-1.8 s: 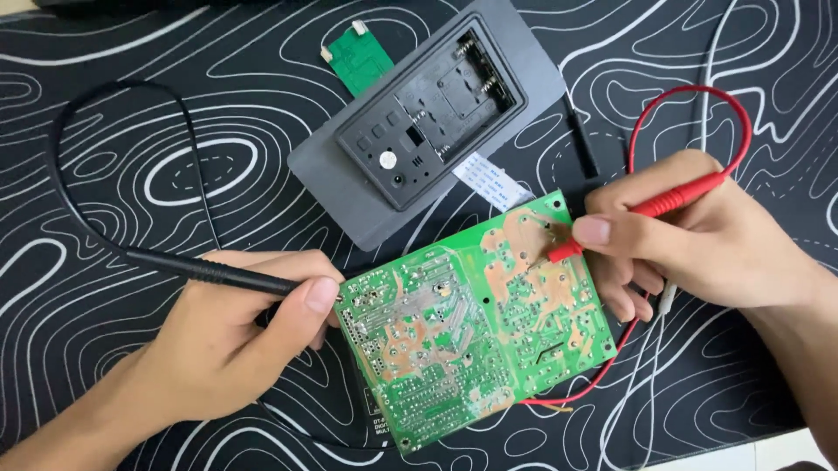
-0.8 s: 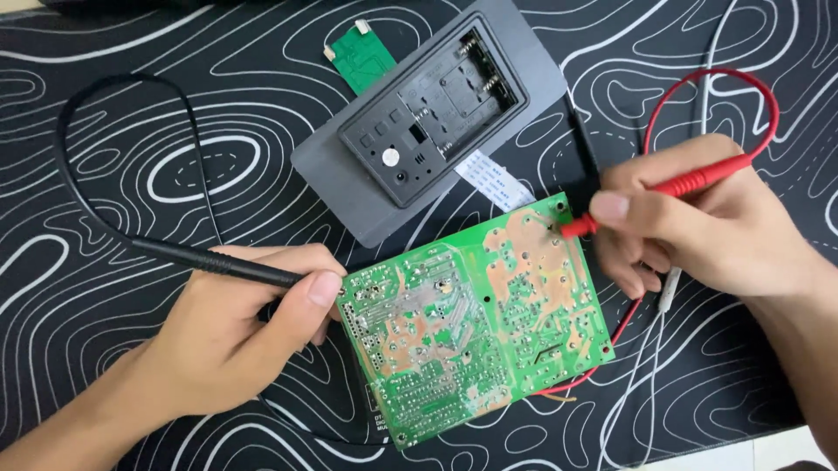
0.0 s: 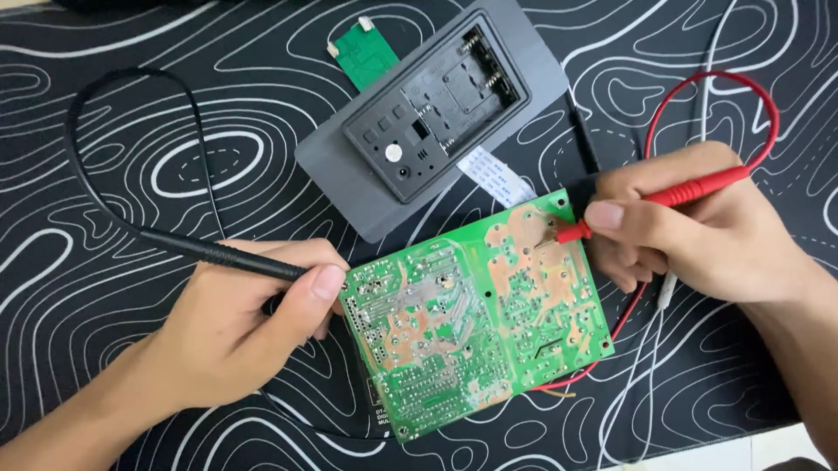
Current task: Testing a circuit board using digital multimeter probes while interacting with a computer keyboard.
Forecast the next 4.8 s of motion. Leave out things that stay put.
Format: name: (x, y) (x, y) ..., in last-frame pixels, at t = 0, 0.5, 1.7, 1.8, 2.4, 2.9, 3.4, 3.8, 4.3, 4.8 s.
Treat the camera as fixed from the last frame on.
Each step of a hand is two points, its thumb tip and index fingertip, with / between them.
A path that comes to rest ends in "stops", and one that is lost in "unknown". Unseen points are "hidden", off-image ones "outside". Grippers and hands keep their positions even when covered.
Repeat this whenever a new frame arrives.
red multimeter probe: (655, 201) (654, 205) (646, 220) (646, 219) (656, 257) (642, 303) (616, 340) (613, 338) (609, 342) (618, 336)
right hand: (587, 205)/(660, 260) (587, 209)/(652, 271) (577, 229)/(620, 287) (577, 228)/(629, 287) (587, 237)/(646, 288) (580, 277)/(628, 322) (556, 301)/(612, 333) (558, 301)/(610, 333) (554, 306)/(611, 332) (562, 299)/(622, 332)

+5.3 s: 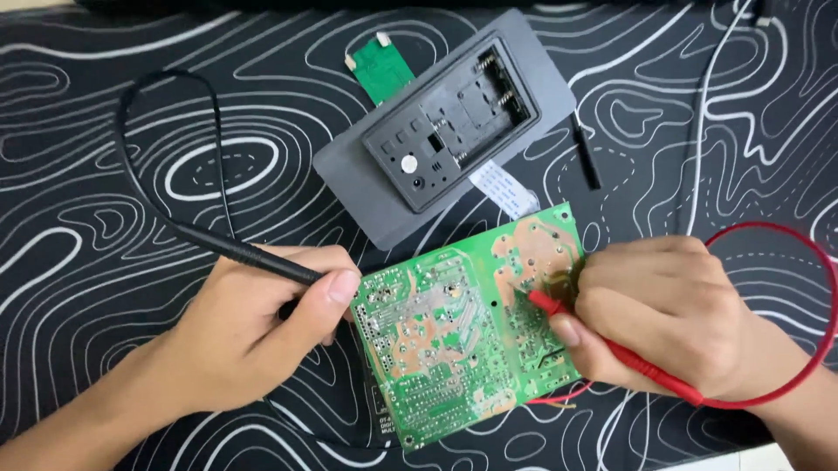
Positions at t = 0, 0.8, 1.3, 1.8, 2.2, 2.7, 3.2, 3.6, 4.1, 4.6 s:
red multimeter probe: (613, 348) (614, 348) (619, 336) (671, 316) (695, 279) (733, 321) (725, 380) (713, 341) (706, 272) (685, 243)
left hand: (343, 276)/(315, 340) (345, 277)/(322, 342) (345, 278)/(323, 338) (345, 277)/(322, 341) (342, 279)/(322, 339) (341, 280)/(325, 339) (341, 277)/(325, 336) (342, 279)/(326, 341) (340, 281)/(333, 334) (340, 279)/(330, 334)
right hand: (560, 319)/(610, 340) (561, 319)/(610, 340) (567, 303)/(629, 339) (602, 283)/(673, 334) (649, 249)/(618, 243) (663, 289)/(623, 318) (644, 337)/(631, 357) (626, 314)/(638, 356) (633, 248)/(616, 311) (621, 223)/(606, 288)

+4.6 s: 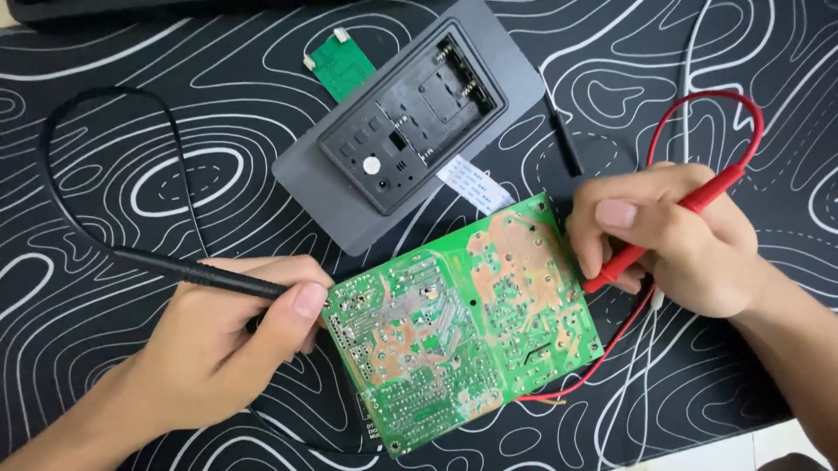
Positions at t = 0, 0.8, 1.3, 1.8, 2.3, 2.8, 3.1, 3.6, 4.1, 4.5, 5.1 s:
red multimeter probe: (668, 225) (664, 232) (660, 238) (655, 282) (527, 438) (518, 441) (527, 433) (541, 426) (526, 446) (532, 442) (543, 436)
black multimeter probe: (212, 276) (215, 271) (216, 271) (225, 271) (232, 270) (232, 273) (230, 274) (230, 272) (237, 270) (234, 270) (231, 268)
left hand: (309, 287)/(307, 343) (311, 287)/(301, 351) (313, 286)/(288, 354) (313, 293)/(297, 350) (314, 291)/(292, 351) (313, 293)/(281, 349) (310, 292)/(278, 352) (308, 293)/(280, 352) (310, 293)/(271, 353) (310, 292)/(275, 352) (312, 293)/(268, 352)
right hand: (600, 209)/(590, 277) (594, 227)/(597, 287) (590, 222)/(590, 282) (586, 326)/(586, 304) (498, 445)/(468, 435) (483, 437)/(457, 435) (482, 428)/(476, 432) (500, 426)/(485, 422) (485, 455)/(471, 447) (503, 432)/(471, 437) (522, 440)/(485, 433)

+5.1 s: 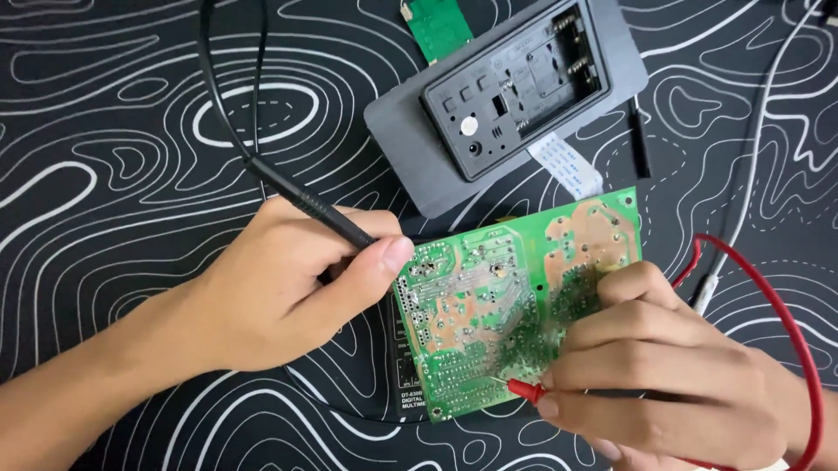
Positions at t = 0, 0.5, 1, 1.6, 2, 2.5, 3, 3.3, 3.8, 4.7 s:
red multimeter probe: (605, 424) (615, 418) (687, 354) (748, 255) (753, 217) (663, 241) (633, 274) (632, 290) (620, 293) (612, 294)
black multimeter probe: (317, 208) (310, 193) (309, 193) (310, 192) (309, 196) (306, 195) (315, 196) (316, 195) (318, 196) (327, 190)
left hand: (399, 246)/(336, 302) (394, 229)/(384, 291) (396, 223)/(386, 285) (398, 229)/(364, 305) (396, 228)/(383, 281) (395, 227)/(379, 288) (398, 230)/(364, 305) stops
right hand: (581, 426)/(540, 415) (598, 433)/(549, 397) (656, 346)/(614, 339) (730, 230)/(687, 256) (752, 207)/(703, 194) (642, 251)/(622, 212) (626, 280)/(583, 242) (624, 290)/(578, 255) (614, 292)/(568, 257) (582, 297)/(567, 260)

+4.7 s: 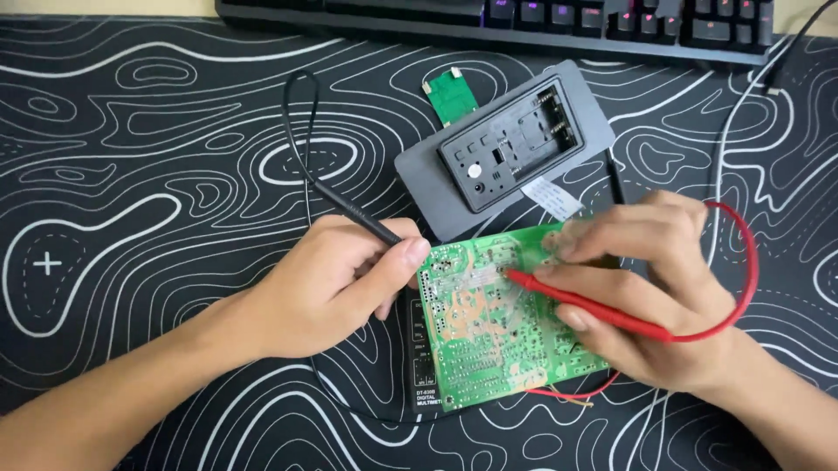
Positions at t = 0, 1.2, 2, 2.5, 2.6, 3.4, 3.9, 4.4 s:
red multimeter probe: (587, 305) (544, 293) (533, 293) (542, 289) (572, 278) (569, 299) (599, 287) (602, 297)
black multimeter probe: (364, 218) (374, 222) (376, 218) (382, 213) (389, 203) (389, 201) (370, 208) (365, 212)
left hand: (419, 245)/(390, 308) (419, 247)/(371, 298) (418, 248)/(373, 297) (422, 246)/(375, 293) (423, 248)/(374, 294) (425, 244)/(384, 287) (425, 242)/(390, 296) (421, 247)/(382, 294)
right hand: (563, 307)/(551, 278) (524, 298)/(505, 263) (512, 295)/(491, 263) (525, 300)/(508, 257) (555, 286)/(538, 250) (548, 296)/(526, 278) (578, 282)/(546, 280) (581, 296)/(551, 293)

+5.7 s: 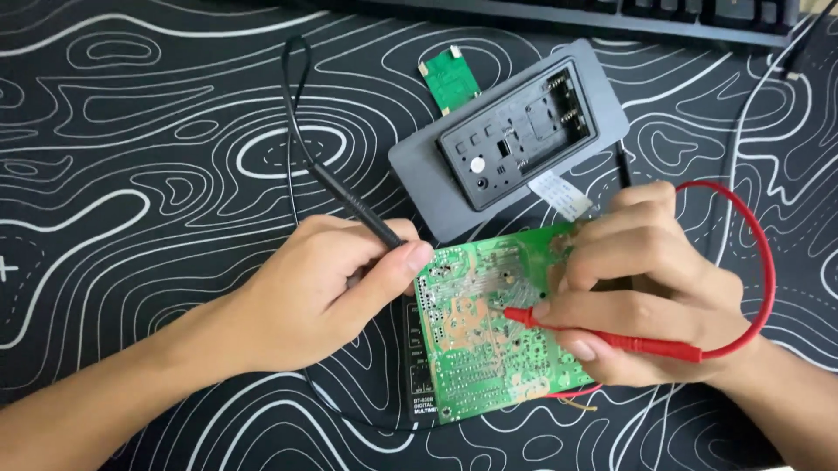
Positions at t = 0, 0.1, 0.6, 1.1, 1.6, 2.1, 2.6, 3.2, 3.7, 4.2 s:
red multimeter probe: (600, 335) (606, 338) (595, 331) (597, 312) (591, 310) (592, 308) (597, 320) (579, 313) (574, 326) (576, 325)
right hand: (564, 333)/(541, 313) (574, 335)/(544, 317) (554, 329)/(531, 307) (564, 311)/(537, 285) (558, 314)/(537, 280) (563, 315)/(540, 277) (568, 316)/(537, 294) (546, 317)/(521, 286) (548, 328)/(516, 302) (547, 324)/(517, 302)

